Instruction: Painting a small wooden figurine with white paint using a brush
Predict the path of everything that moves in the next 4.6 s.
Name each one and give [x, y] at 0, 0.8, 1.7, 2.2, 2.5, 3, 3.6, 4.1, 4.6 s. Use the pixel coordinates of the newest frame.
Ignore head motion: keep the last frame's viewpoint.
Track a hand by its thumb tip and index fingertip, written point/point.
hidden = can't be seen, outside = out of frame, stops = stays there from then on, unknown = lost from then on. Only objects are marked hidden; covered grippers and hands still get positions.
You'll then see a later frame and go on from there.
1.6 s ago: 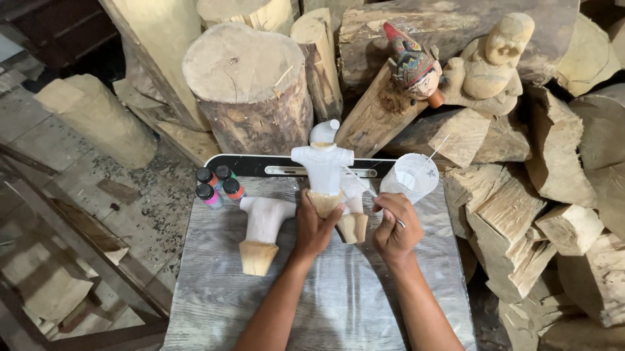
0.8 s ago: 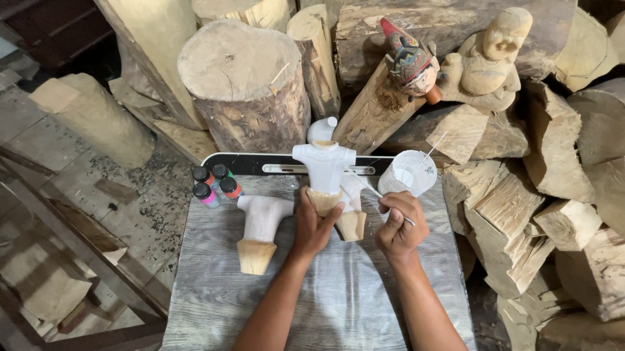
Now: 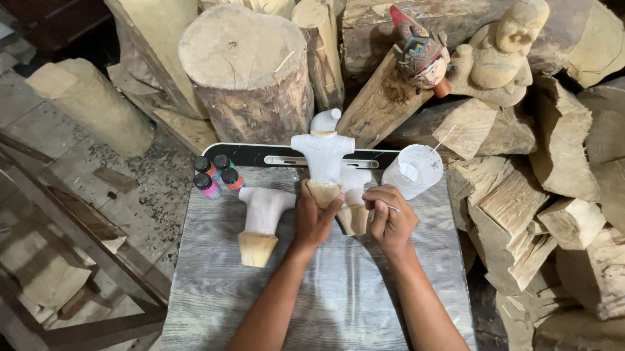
white-painted wooden torso figurine: [323, 166] [321, 163] [331, 167] [327, 165] [313, 162] [310, 157] [321, 156] [320, 158] [315, 162]
thin white paintbrush: [371, 198] [374, 195] [359, 200] [367, 195] [388, 179] [442, 184] [423, 179] [424, 179] [438, 186]
left hand: [343, 197]/[320, 180] [342, 193]/[315, 178] [346, 196]/[315, 176] [344, 193]/[312, 175] [338, 190]/[316, 178] [327, 187]/[304, 173] [313, 185]/[321, 177] [308, 186]/[317, 175] [318, 190]/[325, 180]
right hand: [383, 200]/[365, 198] [386, 199]/[369, 196] [369, 209]/[357, 207] [374, 200]/[363, 197] [401, 194]/[390, 190] [459, 197]/[447, 188] [431, 175]/[425, 172] [429, 176]/[425, 173] [446, 191]/[442, 182]

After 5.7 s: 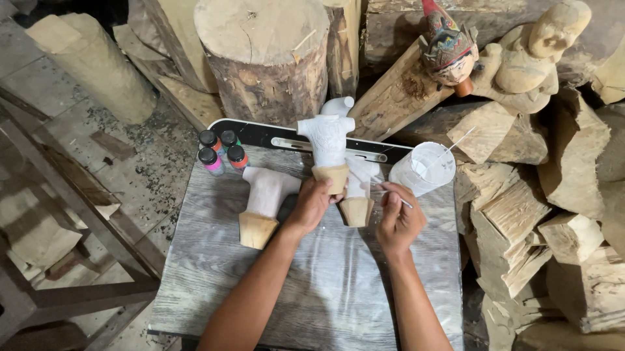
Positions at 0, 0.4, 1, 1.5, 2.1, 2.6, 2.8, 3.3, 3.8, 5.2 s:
white-painted wooden torso figurine: [329, 151] [341, 156] [352, 153] [337, 149] [343, 154] [340, 149] stops
thin white paintbrush: [381, 185] [457, 180] [442, 183] [401, 198] [389, 190] [382, 190] [382, 187] [375, 186] [373, 186] [399, 188]
left hand: [333, 179]/[341, 174] [345, 194]/[339, 179] [337, 186]/[339, 174] [316, 173]/[337, 169] [319, 174]/[340, 175] [316, 169]/[337, 171] [318, 168]/[338, 170] [322, 169]/[333, 163] [325, 173]/[331, 160] [329, 177]/[326, 153]
right hand: [400, 192]/[386, 186] [468, 186]/[459, 185] [450, 179]/[443, 178] [413, 213]/[402, 201] [403, 199]/[391, 191] [399, 197]/[383, 192] [397, 192]/[383, 186] [394, 195]/[378, 189] [388, 197]/[374, 189] [411, 201]/[401, 192]

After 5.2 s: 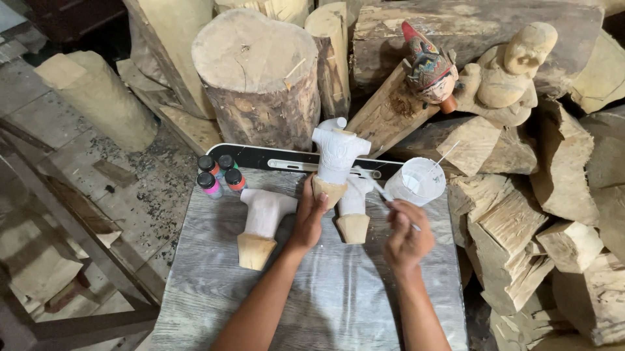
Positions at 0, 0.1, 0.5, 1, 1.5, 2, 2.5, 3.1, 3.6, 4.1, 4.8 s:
thin white paintbrush: [391, 201] [420, 201] [433, 193] [438, 196] [369, 204] [382, 201] [383, 197] [373, 211] [385, 204] [375, 210] [390, 201]
left hand: [323, 194]/[319, 170] [322, 194]/[318, 170] [330, 197]/[317, 169] [332, 200]/[317, 174] [315, 198]/[306, 175] [329, 200]/[320, 178] [328, 202]/[317, 180] [330, 203]/[321, 181] [335, 204]/[319, 180] stops
right hand: [403, 213]/[394, 205] [433, 215]/[421, 204] [434, 191]/[432, 191] [450, 206]/[443, 201] [381, 227]/[376, 214] [398, 221]/[386, 210] [400, 221]/[390, 209] [395, 226]/[382, 217] [402, 221]/[390, 210] [400, 225]/[385, 217] [406, 221]/[393, 209]

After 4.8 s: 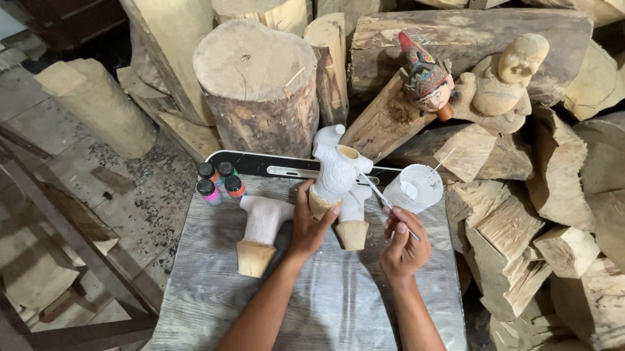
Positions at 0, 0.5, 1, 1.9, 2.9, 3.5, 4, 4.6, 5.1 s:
thin white paintbrush: [389, 206] [430, 200] [439, 212] [397, 218] [388, 218] [386, 214] [375, 221] [375, 219] [381, 210]
right hand: [404, 225]/[392, 214] [439, 198]/[434, 197] [457, 229]/[449, 216] [415, 233]/[401, 222] [404, 234]/[392, 222] [403, 231]/[390, 218] [397, 235]/[382, 224] [395, 234]/[381, 223] [398, 231]/[385, 218]

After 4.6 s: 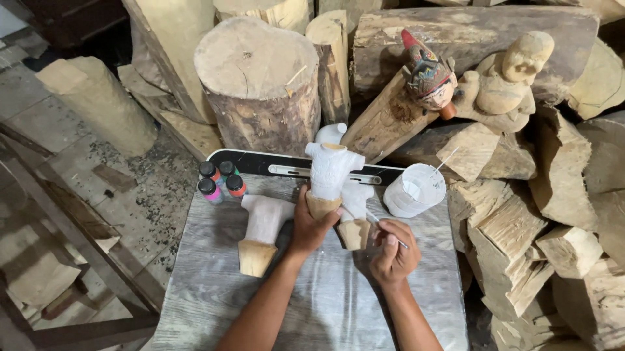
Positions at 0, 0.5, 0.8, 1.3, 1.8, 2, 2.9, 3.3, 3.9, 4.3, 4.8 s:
thin white paintbrush: [376, 219] [382, 210] [380, 212] [374, 224] [378, 207] [378, 202] [377, 198] [377, 210] [379, 207] [378, 215] [393, 215]
right hand: [397, 234]/[382, 223] [399, 231]/[386, 218] [397, 230]/[383, 217] [392, 233]/[377, 223] [397, 223]/[383, 212] [393, 223]/[382, 210] [394, 222]/[384, 209] [399, 232]/[386, 219] [394, 226]/[384, 213] [395, 227]/[382, 216] [405, 229]/[394, 216]

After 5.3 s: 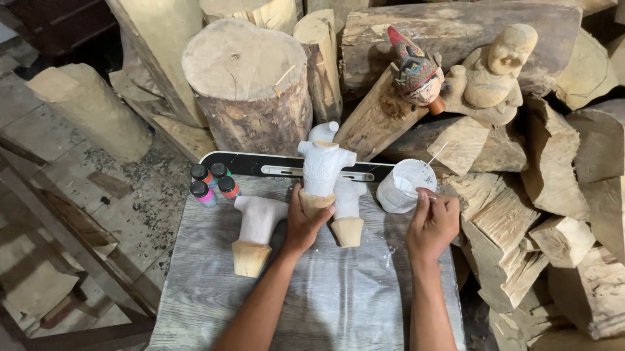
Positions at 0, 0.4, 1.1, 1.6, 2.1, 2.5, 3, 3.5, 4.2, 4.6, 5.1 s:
white-painted wooden torso figurine: [321, 175] [323, 175] [323, 178] [325, 176] [322, 169] [323, 167] [324, 167] [322, 168] [319, 163] [319, 152] [318, 145]
thin white paintbrush: [421, 194] [432, 204] [361, 216] [369, 206] [370, 198] [373, 197] [373, 195] [375, 193] [371, 164] [367, 154] [371, 136]
left hand: [335, 209]/[315, 185] [337, 211]/[315, 185] [338, 210]/[314, 182] [339, 212]/[314, 186] [339, 204]/[314, 179] [342, 204]/[316, 179] [341, 203]/[315, 178] [340, 202]/[315, 180] [337, 190]/[311, 171] [337, 179]/[311, 162] [334, 173]/[307, 154]
right hand: [425, 192]/[421, 196] [438, 211]/[433, 203] [375, 235]/[367, 223] [391, 224]/[379, 213] [394, 219]/[381, 208] [396, 215]/[383, 205] [396, 213]/[383, 203] [396, 211]/[383, 200] [388, 170]/[377, 167] [375, 153]/[367, 153] [359, 132]/[361, 134]

